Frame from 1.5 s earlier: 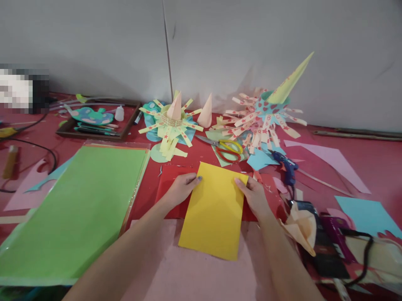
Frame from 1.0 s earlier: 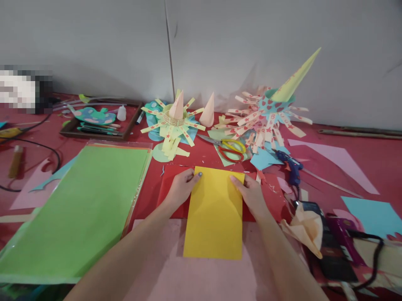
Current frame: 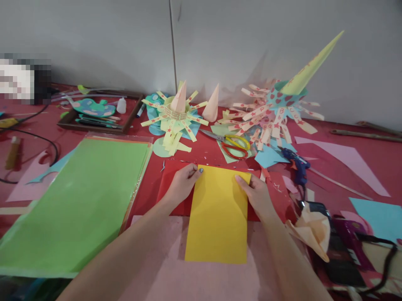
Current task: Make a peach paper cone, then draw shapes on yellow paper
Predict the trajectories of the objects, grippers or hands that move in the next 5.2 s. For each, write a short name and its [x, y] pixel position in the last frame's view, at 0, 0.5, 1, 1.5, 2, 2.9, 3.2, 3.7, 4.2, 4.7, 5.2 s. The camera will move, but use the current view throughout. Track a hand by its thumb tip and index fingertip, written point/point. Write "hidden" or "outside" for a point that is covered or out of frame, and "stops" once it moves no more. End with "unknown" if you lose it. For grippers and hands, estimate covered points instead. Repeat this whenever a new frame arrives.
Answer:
yellow paper sheet: [219, 212] [219, 213] [218, 212] [219, 212] [217, 214] [215, 217] [213, 217] [211, 213] [211, 204] [210, 196] [211, 190]
left hand: [202, 169]/[195, 178] [202, 169]/[195, 179] [203, 169]/[194, 178] [203, 169]/[195, 178] [202, 170]/[195, 178] [200, 169]/[194, 177] [199, 168]/[194, 176] [197, 166]/[192, 174] [194, 162]/[189, 171] [186, 159]/[182, 168] [183, 158]/[181, 166]
right hand: [237, 177]/[234, 176] [237, 177]/[234, 176] [237, 177]/[234, 176] [237, 177]/[234, 176] [239, 176]/[237, 179] [241, 176]/[233, 172] [238, 180]/[230, 182] [235, 183]/[242, 199] [232, 187]/[229, 195] [227, 197]/[225, 199] [227, 190]/[229, 198]

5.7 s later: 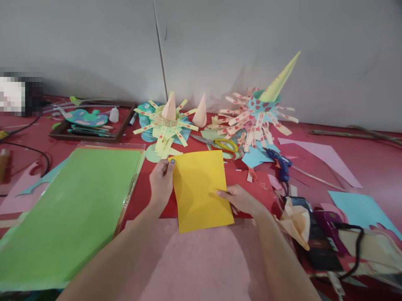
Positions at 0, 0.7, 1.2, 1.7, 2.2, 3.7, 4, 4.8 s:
yellow paper sheet: [202, 191] [201, 184] [203, 197] [202, 216] [203, 212] [207, 198] [206, 202] [207, 204]
left hand: [173, 162]/[171, 170] [169, 161]/[168, 169] [178, 163]/[174, 172] [189, 171]/[184, 178] [190, 170]/[187, 176] [189, 192]/[193, 185] [190, 191]/[193, 185] [191, 185]/[195, 180]
right hand: [215, 193]/[224, 205] [221, 184]/[218, 194] [225, 180]/[226, 191] [229, 177]/[229, 188] [228, 176]/[223, 180] [221, 154]/[220, 145] [218, 152]/[219, 144] [243, 154]/[241, 157]

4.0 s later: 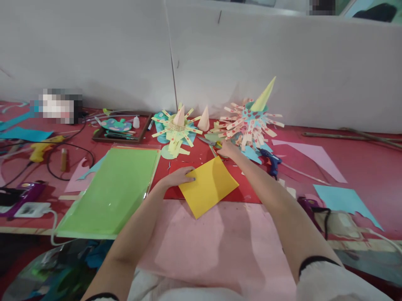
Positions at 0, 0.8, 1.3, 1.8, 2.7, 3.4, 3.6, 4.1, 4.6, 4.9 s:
yellow paper sheet: [208, 186] [209, 188] [214, 179] [213, 179] stops
coral pink pen: hidden hidden hidden [261, 157] [228, 179] [225, 179] [225, 178] [231, 180] [224, 172] [221, 174]
left hand: [196, 178]/[198, 175] [197, 175]/[200, 172] [216, 180]/[219, 167] [219, 198]/[227, 185] [217, 205]/[222, 189] [219, 210]/[218, 191] [218, 212]/[217, 192] [219, 212]/[216, 191] [214, 195]/[218, 189] [204, 218]/[224, 213]
right hand: [218, 150]/[220, 144] [238, 152]/[237, 154] [244, 165]/[246, 165] [248, 159]/[246, 162] [226, 178]/[221, 175] [219, 180]/[219, 174] [219, 179]/[219, 174] [226, 173]/[222, 171] [213, 164]/[214, 169] [209, 167]/[210, 175]

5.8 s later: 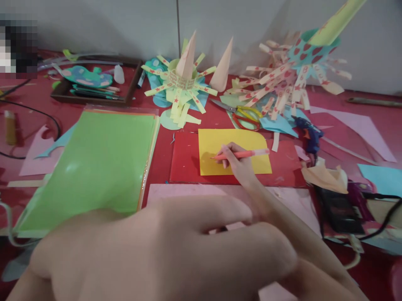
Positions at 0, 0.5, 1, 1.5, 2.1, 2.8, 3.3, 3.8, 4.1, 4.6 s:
yellow paper sheet: [233, 151] [233, 150] [237, 151] [235, 141] [231, 142] stops
coral pink pen: [240, 155] [255, 150] [281, 142] [279, 142] [268, 139] [253, 153] [250, 150] [249, 155] [246, 156] [244, 156]
right hand: [224, 146]/[223, 158] [241, 135]/[234, 135] [263, 136]/[268, 133] [264, 133]/[271, 128] [259, 134]/[262, 129] [237, 137]/[226, 144] [233, 138]/[229, 149] [231, 144]/[231, 153] [229, 144]/[227, 157] [224, 147]/[224, 157]

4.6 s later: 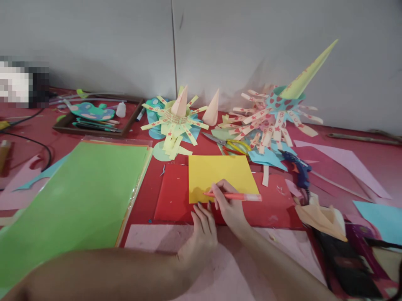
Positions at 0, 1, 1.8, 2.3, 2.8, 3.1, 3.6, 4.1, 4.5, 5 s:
left hand: [208, 229]/[207, 207] [206, 228]/[203, 206] [206, 228]/[203, 207] [207, 229]/[204, 207] [202, 228]/[205, 208] [205, 227]/[213, 206] [205, 228]/[218, 208] stops
right hand: [213, 185]/[214, 195] [211, 185]/[217, 199] [205, 189]/[215, 201] [209, 188]/[213, 201] [208, 190]/[216, 202] [211, 188]/[218, 201] [211, 187]/[217, 201] [210, 188]/[217, 201] [210, 188]/[217, 202] [212, 186]/[216, 200]

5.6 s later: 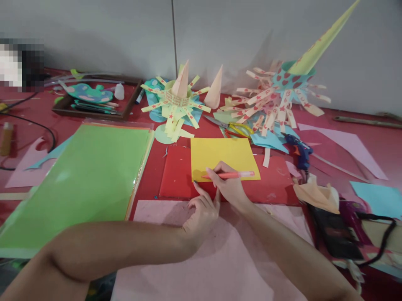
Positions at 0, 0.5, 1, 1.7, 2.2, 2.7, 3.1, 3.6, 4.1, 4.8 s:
coral pink pen: [228, 175] [229, 175] [227, 177] [228, 176] [229, 176] [232, 176] [229, 176] [229, 176] [243, 166] [232, 170]
left hand: [207, 204]/[220, 186] [206, 204]/[220, 186] [205, 204]/[218, 187] [206, 203]/[220, 187] [206, 204]/[219, 186] [205, 203]/[219, 186] [205, 203]/[219, 187] [204, 203]/[220, 187] [203, 203]/[221, 187] [199, 200]/[212, 184]
right hand: [208, 169]/[217, 179] [209, 170]/[218, 181] [207, 172]/[217, 182] [209, 170]/[216, 181] [211, 168]/[217, 179] [213, 167]/[220, 179] [210, 169]/[216, 180] [212, 168]/[217, 179] [228, 155]/[231, 168] [216, 163]/[222, 175]

